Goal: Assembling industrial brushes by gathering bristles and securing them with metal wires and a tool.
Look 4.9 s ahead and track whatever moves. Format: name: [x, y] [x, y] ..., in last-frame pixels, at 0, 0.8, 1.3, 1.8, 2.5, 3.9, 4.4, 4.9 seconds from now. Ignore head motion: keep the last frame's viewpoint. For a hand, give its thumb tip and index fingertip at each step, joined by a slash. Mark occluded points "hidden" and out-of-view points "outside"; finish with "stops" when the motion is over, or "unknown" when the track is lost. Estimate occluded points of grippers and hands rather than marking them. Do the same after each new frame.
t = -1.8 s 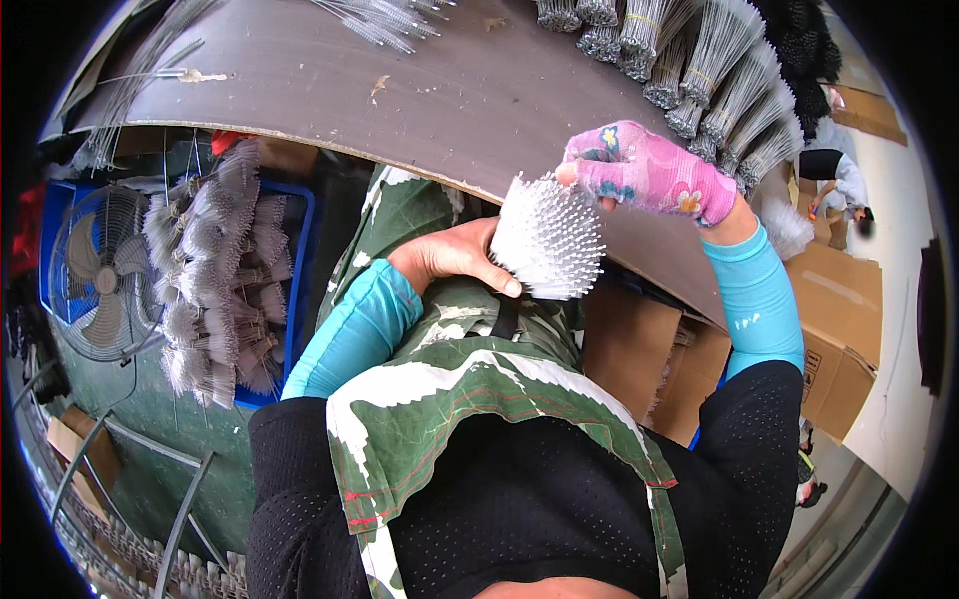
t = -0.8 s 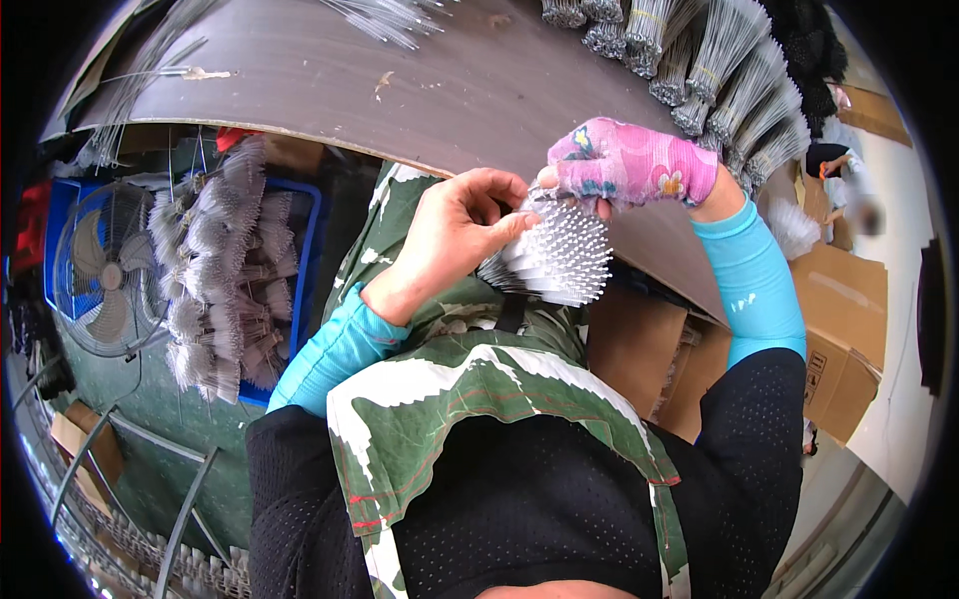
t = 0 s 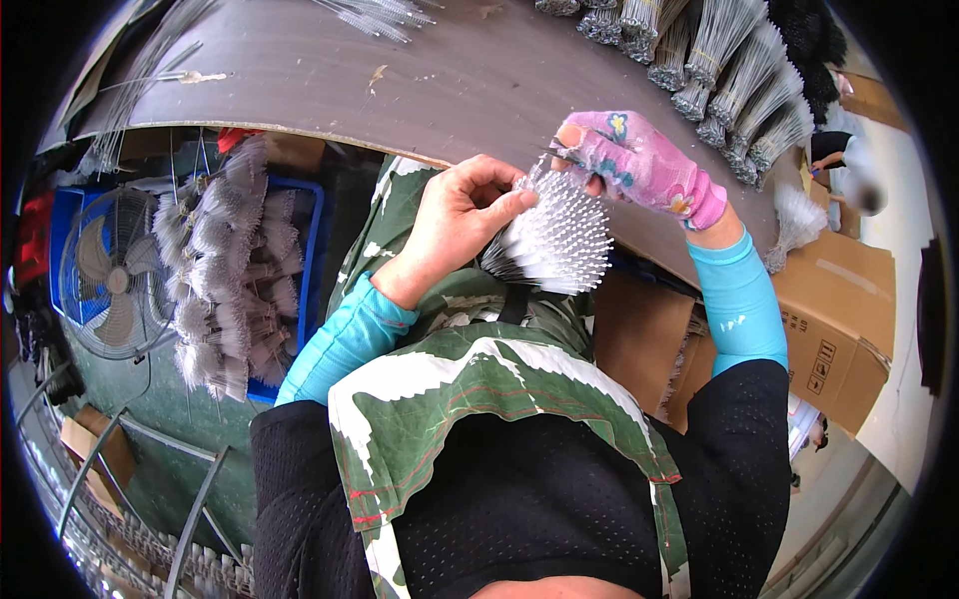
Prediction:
large bundle of white wire brushes: [554, 234] [543, 242] [552, 217] [560, 220] [560, 219] [552, 216] stops
small blue-handled scissors: [569, 157] [563, 191] [590, 291] [589, 306] [593, 305] [602, 291] [582, 291] [578, 304]
left hand: [530, 198]/[521, 190] [488, 204]/[478, 203] [539, 278]/[542, 255] [541, 294]/[542, 281] [554, 294]/[556, 282] [525, 282]/[533, 257] stops
right hand: [565, 139]/[551, 157] [546, 208]/[532, 183] [580, 281]/[576, 257] [560, 303]/[572, 281] [568, 299]/[573, 279] [586, 274]/[595, 259] [574, 270]/[573, 242] [566, 282]/[567, 262]

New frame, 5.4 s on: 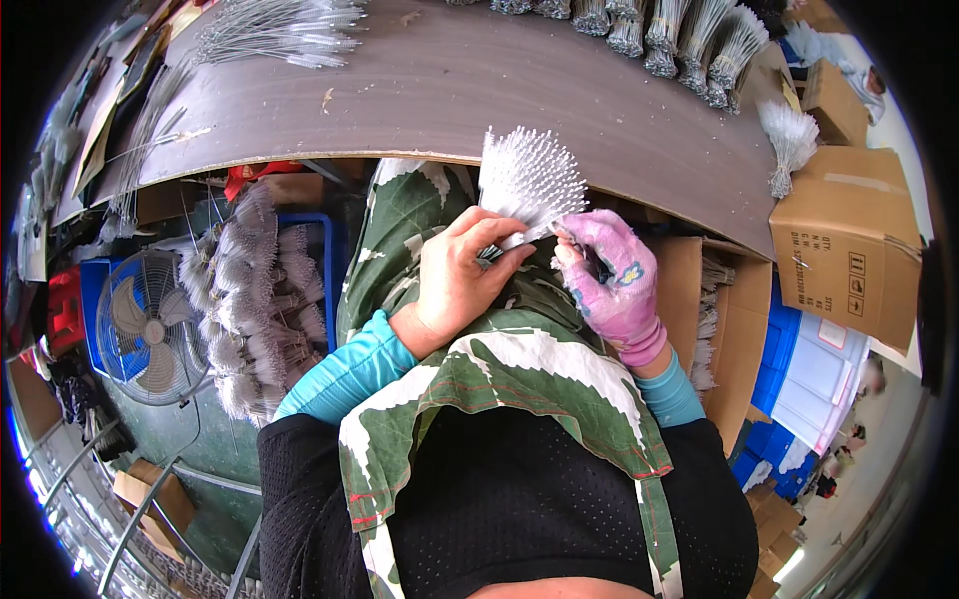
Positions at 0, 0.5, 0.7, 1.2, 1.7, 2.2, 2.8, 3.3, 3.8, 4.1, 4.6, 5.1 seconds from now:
large bundle of white wire brushes: [529, 181] [525, 182] [525, 181] [525, 180] [524, 173] [511, 187] [522, 173] [530, 200] stops
small blue-handled scissors: [590, 261] [590, 233] [586, 236] [586, 234] [587, 232] hidden hidden hidden hidden hidden [634, 152] [636, 164]
small bunch of thin wire brushes: [514, 241] [513, 244] [513, 242] [527, 246] [516, 226] [451, 19] [346, 5] [437, 109] [475, 115] [487, 124] [523, 146] [538, 162]
left hand: [526, 251]/[520, 227] [517, 254]/[514, 235] [521, 253]/[516, 236] [527, 263]/[523, 243] [530, 241]/[532, 222] outside outside [434, 94]/[462, 72] [465, 97]/[490, 91] [477, 108]/[492, 104] [524, 155]/[532, 149] [539, 176]/[542, 165]
right hand: [574, 259]/[568, 222] [574, 214]/[563, 187] [564, 225]/[566, 197] [560, 220]/[566, 191] [552, 222]/[553, 195] [549, 229]/[538, 191] [476, 244]/[457, 206] [509, 189]/[499, 182] [483, 223]/[476, 212] [483, 233]/[477, 219] [582, 142]/[583, 129] [589, 152]/[590, 145]

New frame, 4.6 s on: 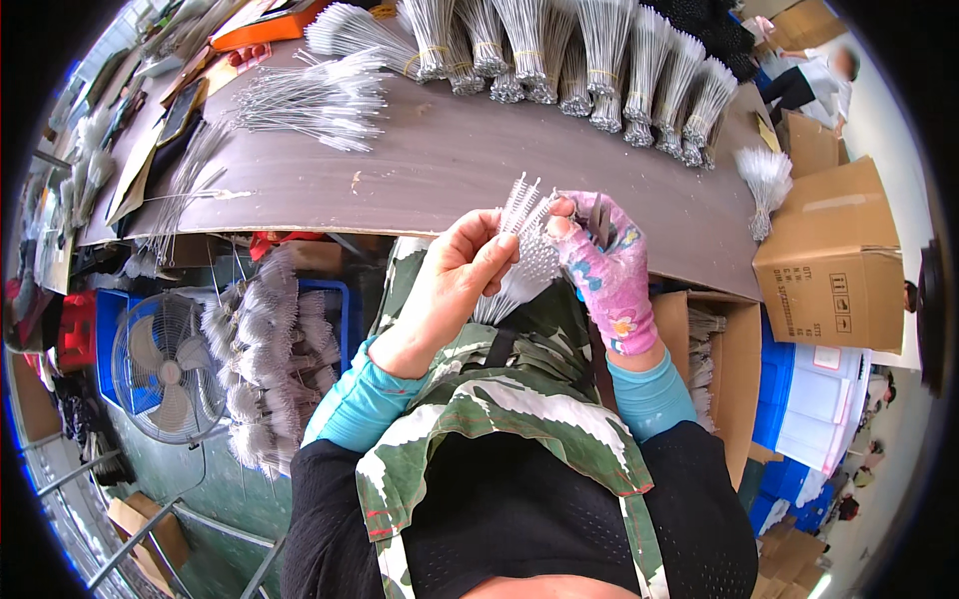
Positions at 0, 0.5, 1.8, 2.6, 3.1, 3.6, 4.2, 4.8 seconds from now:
small blue-handled scissors: [596, 225] [601, 234] [598, 259] [604, 267] [601, 261] [597, 258] [587, 257] [575, 256]
small bunch of thin wire brushes: [509, 228] [522, 239] [520, 244] [465, 199] [320, 189] [198, 167] [194, 176] hidden
left hand: [510, 235]/[517, 230] [523, 251]/[527, 242] [520, 246]/[525, 256] [459, 213]/[477, 187] [317, 200]/[317, 181] [210, 164]/[212, 151] [197, 204]/[197, 181] [190, 165]/[177, 159]
right hand: [555, 221]/[556, 210] [562, 228]/[563, 222] [609, 204]/[586, 205] [602, 230]/[592, 225] [596, 231]/[591, 230] [590, 235]/[587, 234] [589, 234]/[587, 234] [580, 226]/[569, 224]

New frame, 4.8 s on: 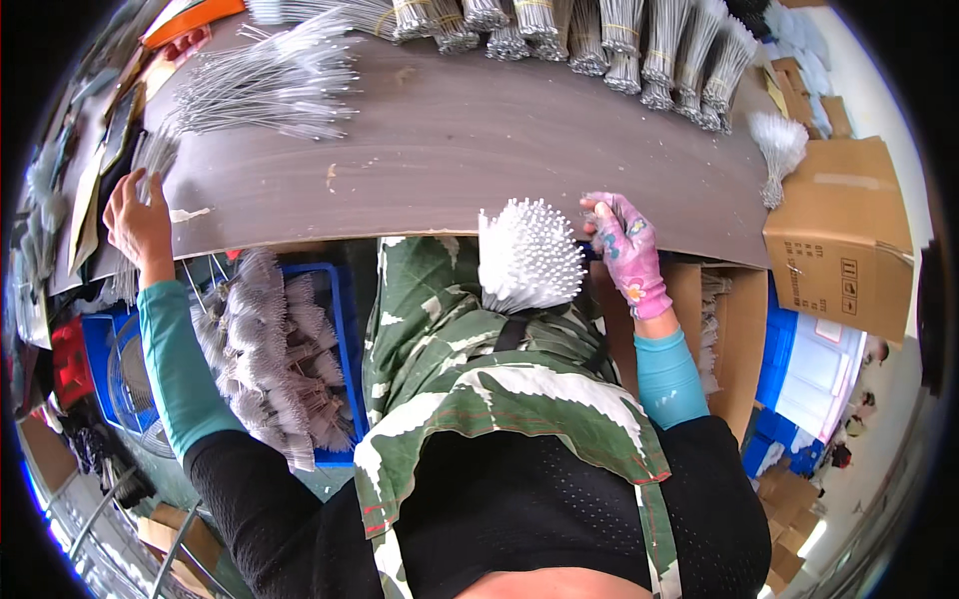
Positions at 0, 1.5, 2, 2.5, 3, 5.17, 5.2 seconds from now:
large bundle of white wire brushes: [529, 258] [534, 246] [535, 247] [528, 228] [526, 232] [527, 248] [527, 248]
small blue-handled scissors: [593, 237] [630, 270] [616, 276] [611, 264] [612, 259] [643, 323] [643, 323]
left hand: [155, 174]/[140, 171] [548, 291]/[544, 264] [551, 294]/[544, 266] [551, 280]/[544, 246] [552, 285]/[540, 250] [582, 303]/[593, 298] [583, 301]/[593, 295]
right hand: [599, 206]/[586, 201] [598, 282]/[599, 266] [586, 277]/[587, 265] [585, 267]/[583, 250] [580, 256]/[584, 253] [641, 295]/[617, 309] [640, 301]/[617, 322]

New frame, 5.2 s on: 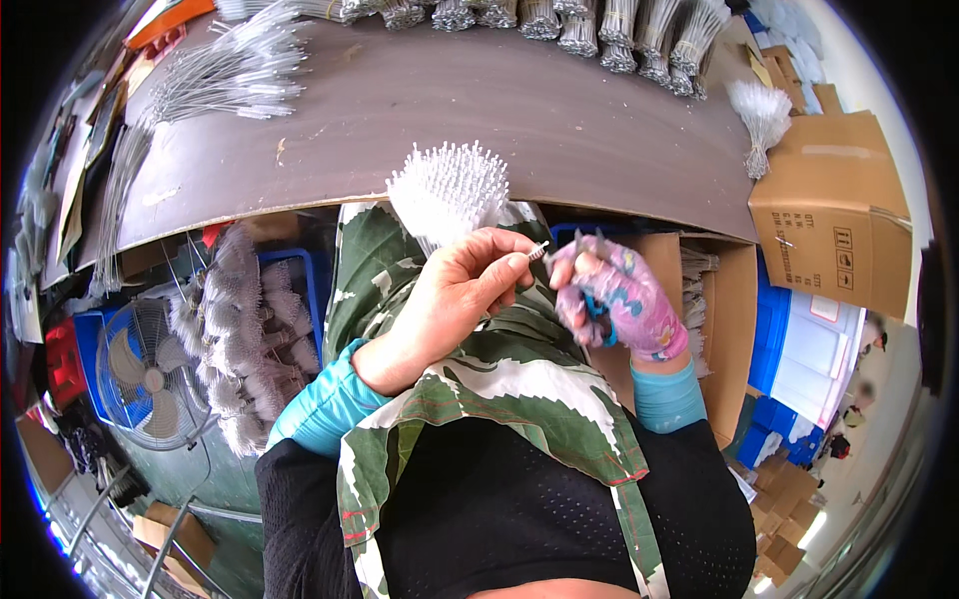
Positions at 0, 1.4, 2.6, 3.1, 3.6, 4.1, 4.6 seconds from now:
small blue-handled scissors: [592, 277] [650, 260] [558, 227] [591, 211] [603, 165] [601, 162] [588, 171]
single thin wire brush: [532, 255] [524, 282] [508, 263] [486, 248] [364, 127] [280, 56] hidden
left hand: [520, 257]/[534, 250] [518, 284]/[529, 278] [503, 277]/[509, 264] [479, 257]/[489, 256] [291, 125]/[299, 104] [286, 71]/[296, 43] [336, 214]/[312, 183]
right hand: [585, 251]/[562, 278] [679, 216]/[644, 214] [539, 226]/[526, 238] [587, 163]/[559, 176] [588, 146]/[576, 142] [577, 150]/[570, 148] [573, 158]/[559, 154]

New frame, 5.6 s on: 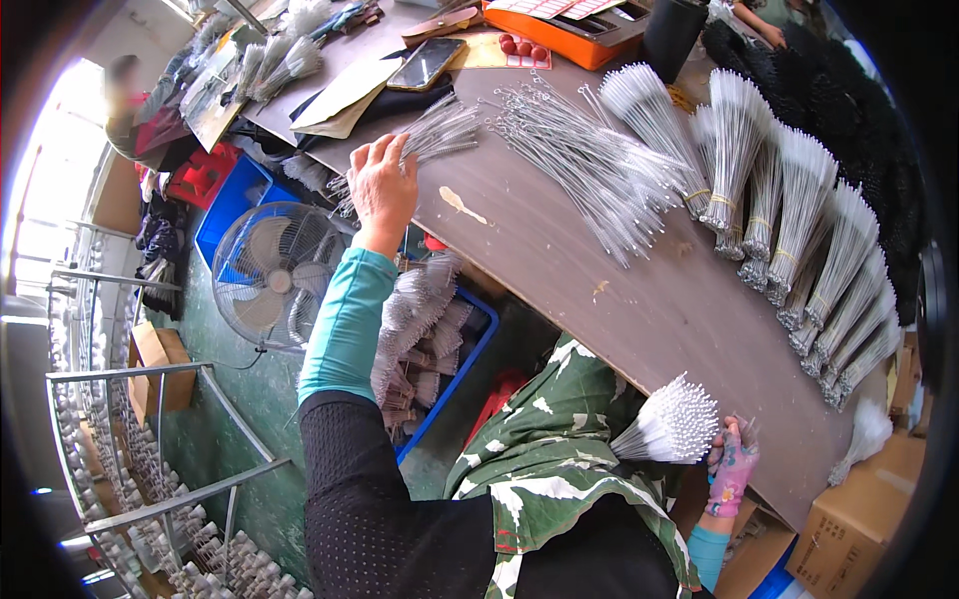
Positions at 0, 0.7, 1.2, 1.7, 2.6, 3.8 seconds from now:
small blue-handled scissors: [740, 434] [739, 435] [727, 440] [711, 447] [705, 458] hidden
left hand: [413, 158]/[405, 136] [422, 156]/[409, 127] [565, 404]/[572, 382] [649, 455]/[654, 405] [635, 427]/[643, 412] [641, 430]/[643, 396]
right hand: [731, 424]/[729, 419] [732, 422]/[729, 419] [726, 409]/[710, 401] [692, 441]/[694, 435] [722, 453]/[694, 466] [677, 461]/[674, 481]

